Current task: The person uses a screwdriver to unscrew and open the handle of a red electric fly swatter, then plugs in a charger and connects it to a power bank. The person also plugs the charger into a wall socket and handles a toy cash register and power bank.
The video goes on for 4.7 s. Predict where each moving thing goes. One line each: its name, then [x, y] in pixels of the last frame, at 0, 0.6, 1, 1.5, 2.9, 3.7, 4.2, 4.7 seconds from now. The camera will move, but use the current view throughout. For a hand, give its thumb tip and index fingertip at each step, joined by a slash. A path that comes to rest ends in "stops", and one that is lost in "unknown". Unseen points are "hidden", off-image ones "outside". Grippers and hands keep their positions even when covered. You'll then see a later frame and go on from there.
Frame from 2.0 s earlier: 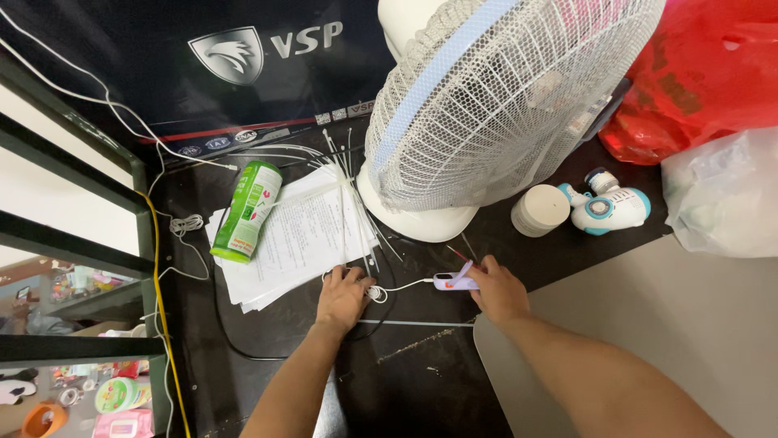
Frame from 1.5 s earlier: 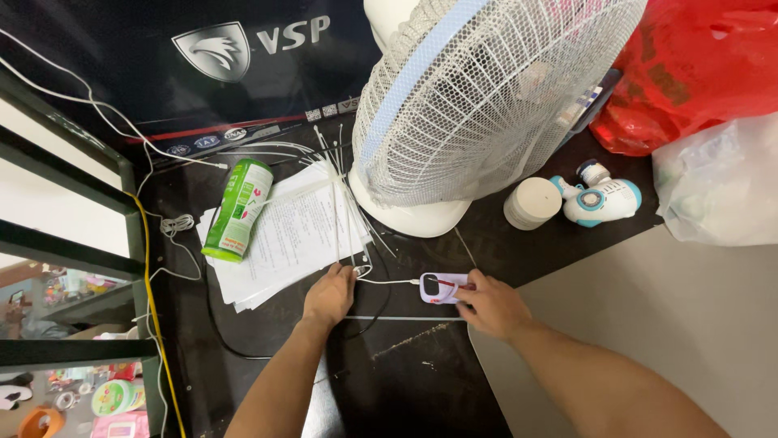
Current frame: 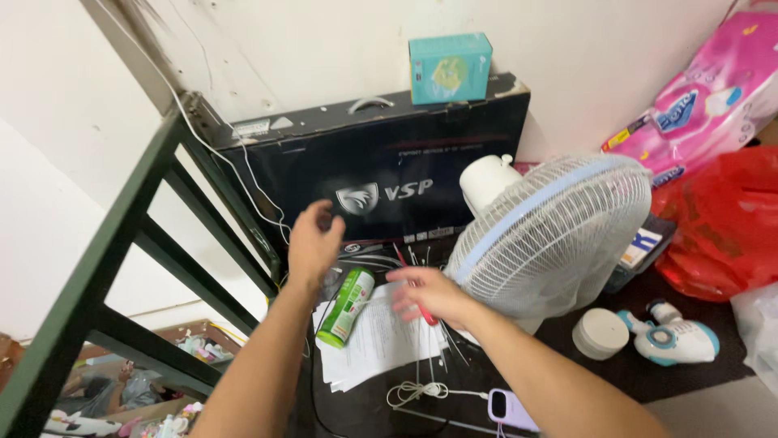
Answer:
red screwdriver: [416, 292] [385, 98] outside outside outside outside outside hidden
left hand: [341, 219]/[328, 203] [171, 11]/outside outside outside outside outside outside unknown
right hand: [406, 293]/[390, 279] [359, 75]/[352, 61] outside outside outside outside outside unknown

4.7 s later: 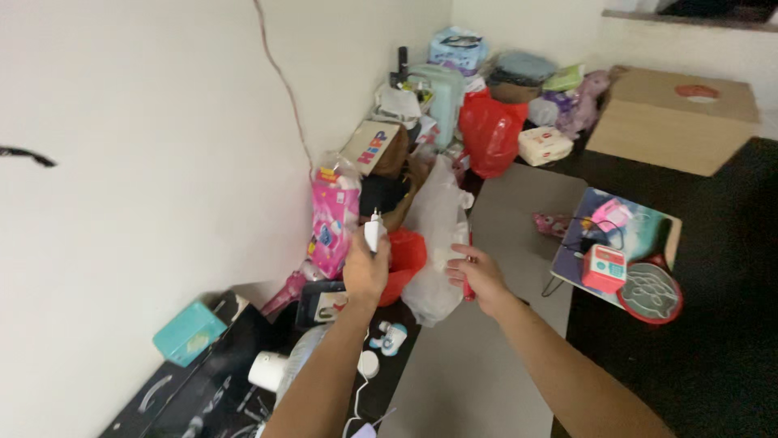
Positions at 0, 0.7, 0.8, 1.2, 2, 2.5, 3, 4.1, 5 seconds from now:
red screwdriver: [468, 271] [614, 287] [629, 290] [662, 297] [715, 230] [758, 209] outside [770, 148] [728, 135]
white charger with cable: [373, 234] [516, 211] [539, 212] [604, 214] [723, 166] outside outside [775, 42] [744, 88]
left hand: [385, 238]/[368, 229] [519, 217]/[504, 207] [541, 219]/[527, 210] [602, 222]/[581, 213] [731, 171]/[705, 167] outside/[771, 133] [776, 99]/[749, 105] [757, 52]/[732, 62] [650, 131]/[633, 142]
right hand: [457, 265]/[452, 250] [607, 276]/[602, 260] [622, 279]/[619, 264] [661, 283]/[656, 269] [699, 225]/[695, 213] [741, 222]/[728, 216] outside [753, 158]/[755, 168] [727, 149]/[727, 154]

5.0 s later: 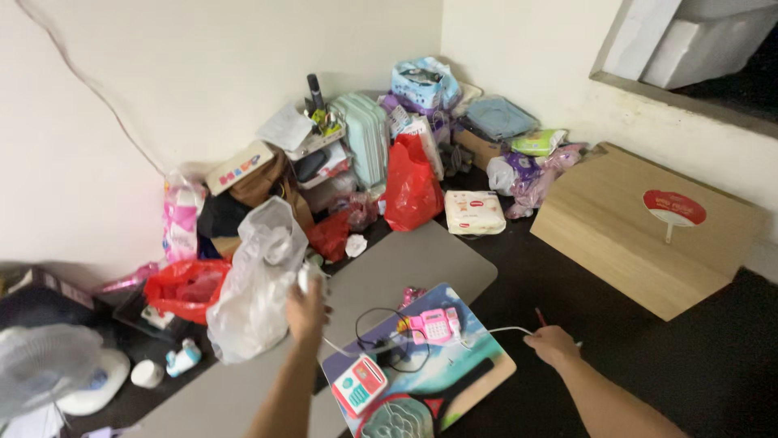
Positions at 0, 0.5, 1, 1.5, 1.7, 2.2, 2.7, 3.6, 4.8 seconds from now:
red screwdriver: [541, 320] [496, 305] [449, 289] [456, 276] [459, 280] [442, 324] [432, 341] [427, 335] [429, 333]
white charger with cable: [308, 280] [385, 299] [400, 280] [389, 284] [393, 295] [417, 330] [415, 348] [420, 351] [420, 353]
left hand: [317, 278]/[310, 283] [393, 292]/[396, 298] [422, 273]/[417, 274] [415, 283]/[404, 281] [411, 300]/[394, 291] [428, 335]/[407, 323] [427, 359]/[405, 349] [432, 360]/[418, 350] [422, 361]/[406, 353]
right hand: [525, 339]/[532, 346] [423, 300]/[427, 314] [448, 297]/[450, 296] [462, 289]/[448, 284] [458, 288]/[446, 284] [444, 335]/[432, 330] [433, 351]/[425, 338] stops

